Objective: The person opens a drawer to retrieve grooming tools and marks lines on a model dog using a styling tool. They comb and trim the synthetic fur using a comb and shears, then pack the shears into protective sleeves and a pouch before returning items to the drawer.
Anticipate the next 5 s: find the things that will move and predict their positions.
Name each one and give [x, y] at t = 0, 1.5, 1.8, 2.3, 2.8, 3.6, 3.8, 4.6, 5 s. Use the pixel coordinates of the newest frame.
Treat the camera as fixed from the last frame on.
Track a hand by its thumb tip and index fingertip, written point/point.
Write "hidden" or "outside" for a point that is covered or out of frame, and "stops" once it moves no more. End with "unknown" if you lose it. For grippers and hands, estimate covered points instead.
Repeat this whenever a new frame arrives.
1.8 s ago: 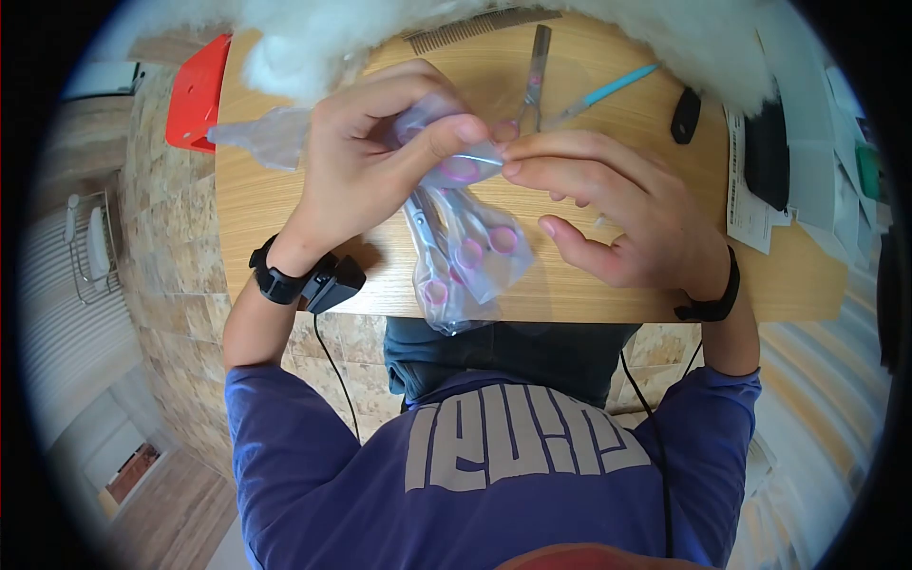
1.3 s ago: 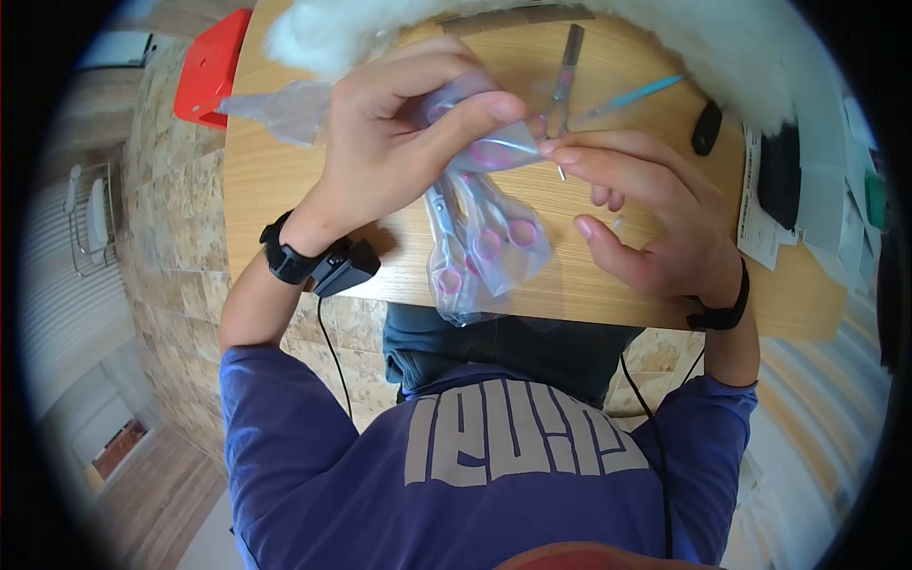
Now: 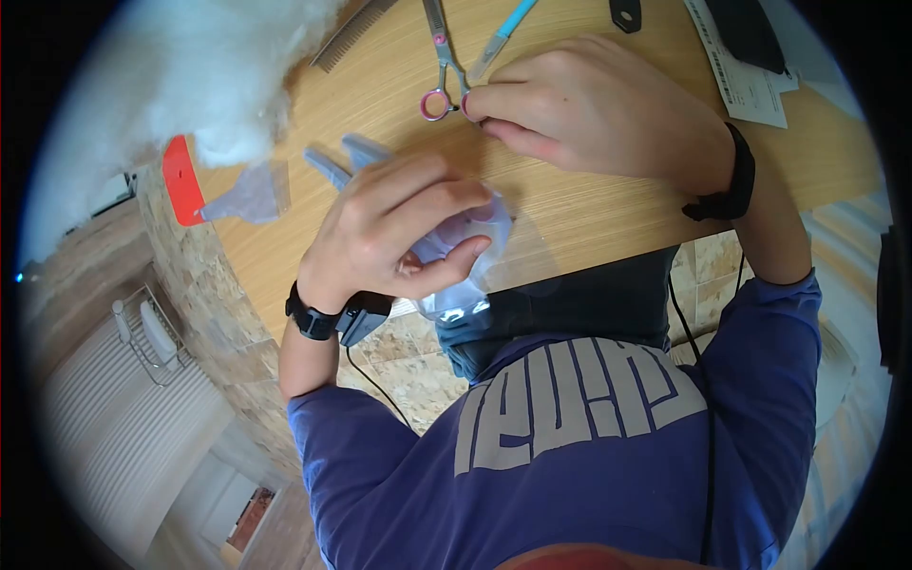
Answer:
pink-ringed shears in a plastic sleeve: [449, 235] [352, 247] stops
pink-ringed thinning shears: [440, 43] [469, 90] [468, 73] [470, 50] [474, 73] [467, 76] [476, 67] [420, 16] [413, 80]
translucent plastic sleeve: [251, 195] [258, 127] [305, 101] [308, 116] [309, 106] [303, 102] [302, 101] [311, 136] [348, 146]
blue styling pen tool: [510, 26] [510, 26] [510, 26] [492, 7] outside outside stops
small clear tool cap: [480, 67] [480, 67] [480, 67] [448, 37] [412, 8] stops
left hand: [480, 227]/[476, 202] [254, 137]/[244, 128] [298, 104]/[296, 87] [310, 124]/[274, 131] [294, 109]/[275, 117] [295, 101]/[268, 116] [284, 102]/[266, 115] [296, 106]/[295, 117] [338, 121]/[335, 120]
right hand: [501, 131]/[482, 110] [565, 83]/[566, 61] [553, 71]/[569, 64] [531, 20]/outside [558, 12]/[563, 1] [541, 55]/[552, 44] [555, 45]/[552, 24] outside [514, 26]/[497, 8]

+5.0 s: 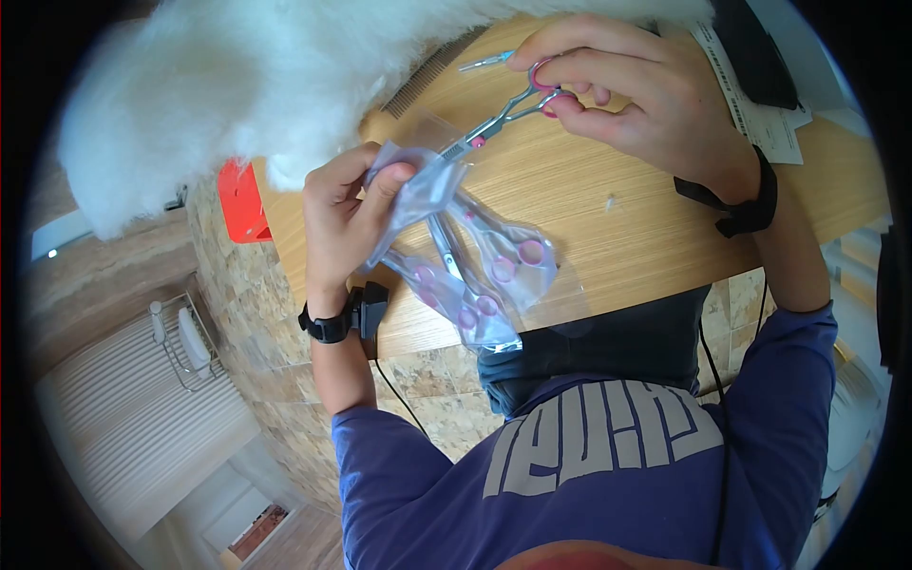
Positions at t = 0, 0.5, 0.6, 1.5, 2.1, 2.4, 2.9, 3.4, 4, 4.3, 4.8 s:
pink-ringed thinning shears: [480, 140] [484, 194] [481, 199] [470, 171] [432, 175] [441, 192] [452, 213] [482, 227] [444, 201] [417, 197] [289, 208]
translucent plastic sleeve: [416, 188] [454, 204] [453, 203] [460, 170] [438, 167] [455, 178] [461, 207] [496, 222] [460, 195] [444, 194] [271, 209]
blue styling pen tool: [499, 58] [499, 58] [499, 58] [499, 58] [499, 58] [499, 58] [499, 58] [499, 58] [499, 58] [511, 56] [528, 53]
left hand: [411, 167]/[407, 165] [457, 185]/[452, 182] [458, 182]/[452, 179] [480, 201]/[463, 155] [456, 190]/[433, 146] [468, 212]/[447, 165] [492, 230]/[478, 186] [509, 246]/[493, 201] [482, 202]/[461, 177] [442, 168]/[430, 176] [184, 213]/[231, 216]
right hand: [559, 97]/[546, 82] [546, 145]/[529, 128] [547, 153]/[523, 134] [547, 145]/[529, 106] [544, 183]/[482, 153] [543, 181]/[489, 121] [565, 240]/[507, 207] [540, 196]/[510, 191] [535, 180]/[504, 167] [543, 208]/[537, 201] [531, 173]/[527, 158]

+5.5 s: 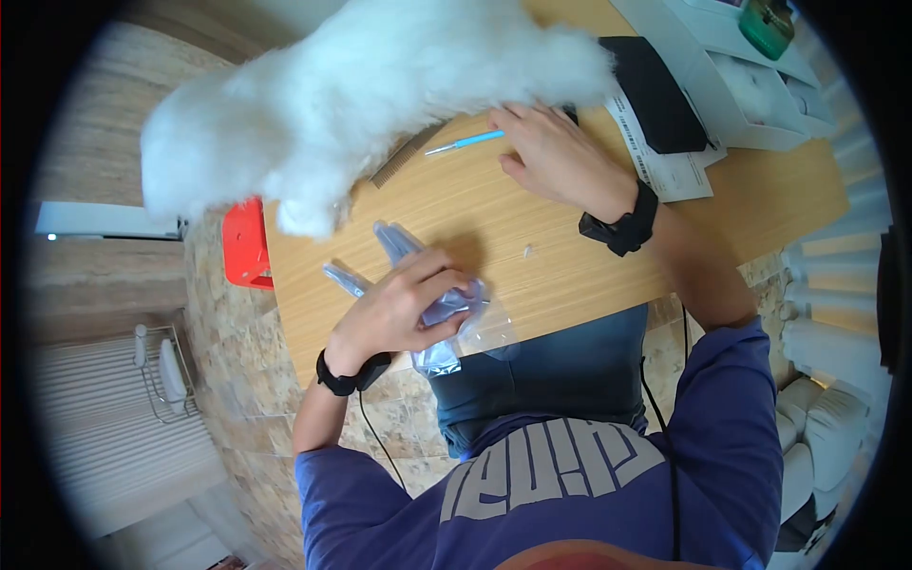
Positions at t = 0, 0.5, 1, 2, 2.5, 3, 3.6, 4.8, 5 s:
blue styling pen tool: [475, 140] [479, 148] [473, 143] [430, 153] [430, 166] [414, 175] [433, 123] [429, 165] [436, 173]
small clear tool cap: [436, 151] [435, 156] [455, 185] [379, 182] [393, 178] [376, 188] hidden [383, 189] [397, 194]
left hand: [453, 318]/[460, 289] [458, 288]/[457, 266] [433, 226]/[424, 199] [389, 183]/[391, 167] [382, 177]/[393, 179] [353, 163]/[366, 212] [272, 172]/[292, 208] [390, 192]/[386, 185] [408, 198]/[404, 191]
right hand: [511, 147]/[506, 134] [524, 135]/[523, 137] [477, 112]/[477, 114] [465, 144]/[461, 141] [465, 166]/[465, 155] [455, 176]/[451, 161] [475, 122]/[472, 112] [461, 159]/[462, 146] [463, 165]/[466, 155]

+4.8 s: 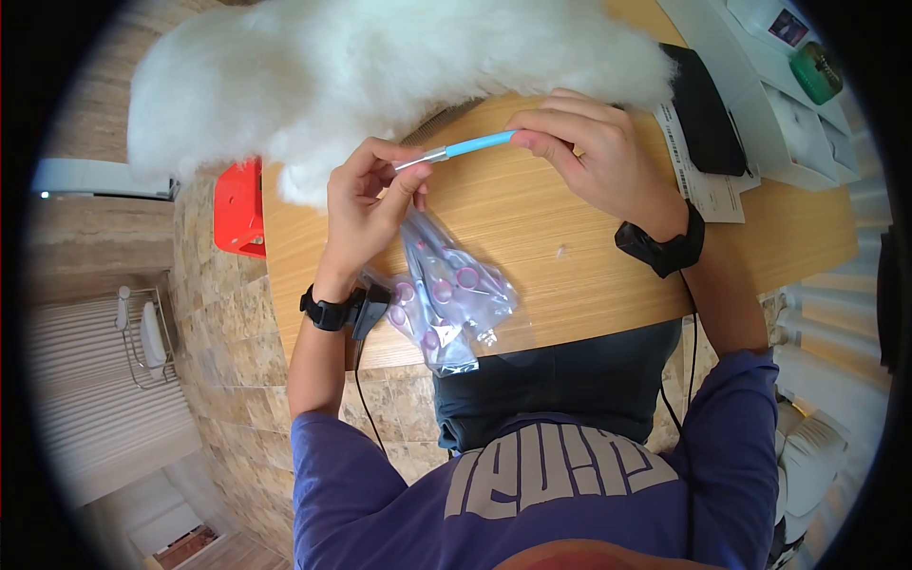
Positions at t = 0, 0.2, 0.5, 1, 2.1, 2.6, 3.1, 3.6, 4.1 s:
blue styling pen tool: [477, 144] [482, 154] [481, 168] [503, 184] [488, 193] stops
small clear tool cap: [410, 164] [428, 171] [442, 181] [452, 191] [443, 200] stops
metal grooming comb: [442, 121] [442, 121] [442, 121] [452, 135] [455, 169] [455, 154] [518, 72] [509, 82] [510, 88]
left hand: [423, 168]/[419, 160] [441, 177]/[436, 169] [439, 163]/[437, 146] [403, 164]/[408, 134] [425, 172]/[432, 159] [415, 163]/[414, 152] [289, 134]/[271, 140] [340, 134]/[318, 125] [335, 143]/[320, 136]
right hand: [518, 143]/[520, 129] [517, 150]/[520, 139] [514, 168]/[526, 161] [528, 190]/[532, 179] [499, 165]/[501, 144] [500, 174]/[518, 157] [547, 106]/[568, 104] [534, 115]/[559, 127] [542, 124]/[563, 142]

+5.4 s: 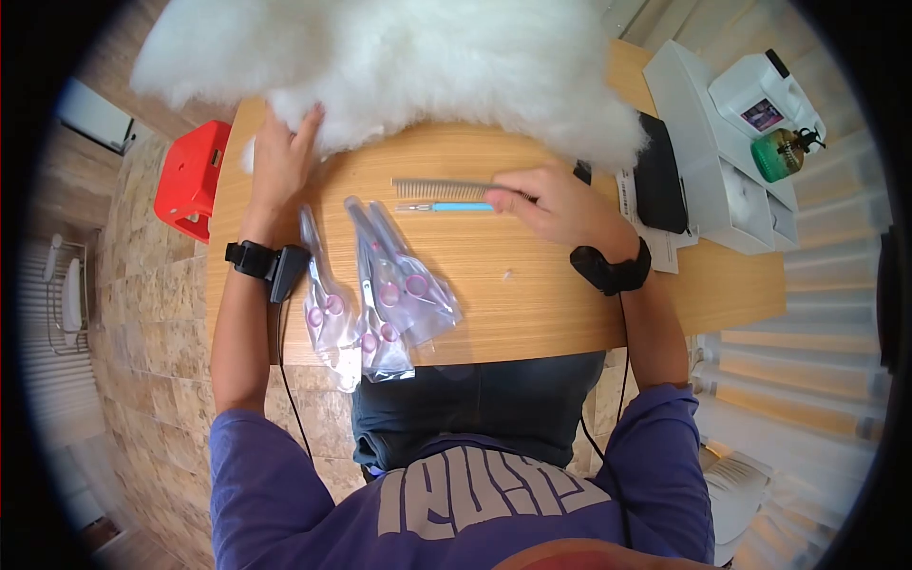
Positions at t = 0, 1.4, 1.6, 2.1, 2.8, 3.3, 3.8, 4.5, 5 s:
metal grooming comb: [459, 190] [548, 145] [468, 154] [482, 143] [466, 135] [468, 151] [494, 132] [473, 141] [446, 196]
right hand: [491, 204]/[507, 211] [534, 145]/[547, 159] [499, 167]/[518, 178] [516, 148]/[520, 154] [495, 155]/[520, 148] [493, 161]/[510, 156] [511, 143]/[527, 149] [501, 157]/[530, 176] [481, 201]/[493, 201]

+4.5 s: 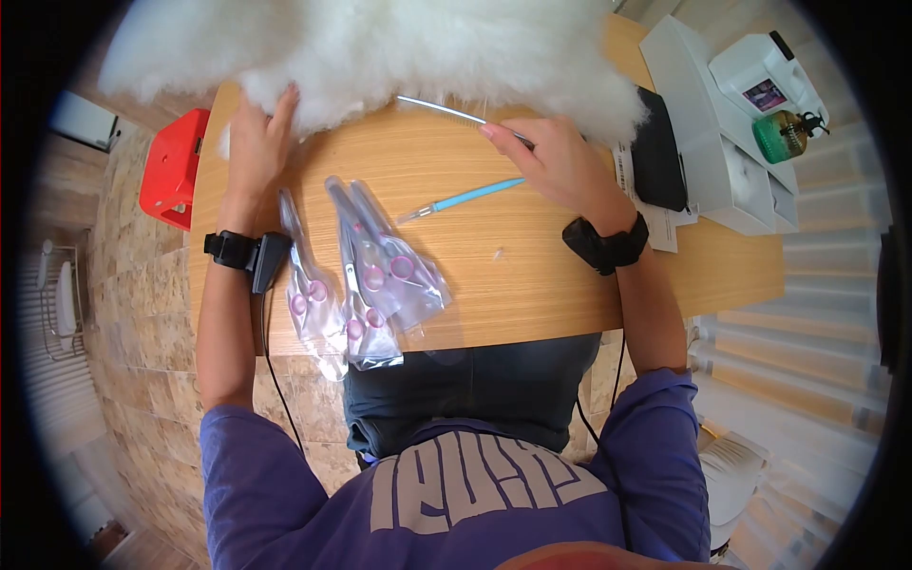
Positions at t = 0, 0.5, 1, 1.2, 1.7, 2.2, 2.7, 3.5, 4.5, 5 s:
metal grooming comb: [459, 113] [431, 172] [464, 112] [471, 114] [436, 150] [441, 134] [430, 152] [461, 98] [481, 138] [488, 149]
left hand: [293, 91]/[282, 87] [295, 97]/[283, 90] [297, 97]/[283, 93] [295, 98]/[282, 95] [296, 91]/[285, 87] [257, 94]/[215, 90] [387, 151]/[392, 142] [403, 169]/[402, 166] [485, 279]/[510, 237] [451, 218]/[475, 183]
right hand: [489, 130]/[522, 149] [469, 176]/[482, 176] [491, 125]/[518, 141] [493, 125]/[536, 153] [474, 154]/[498, 184] [496, 127]/[501, 181] [477, 151]/[493, 193] [516, 106]/[512, 159] [514, 151]/[514, 151] [525, 163]/[538, 157]

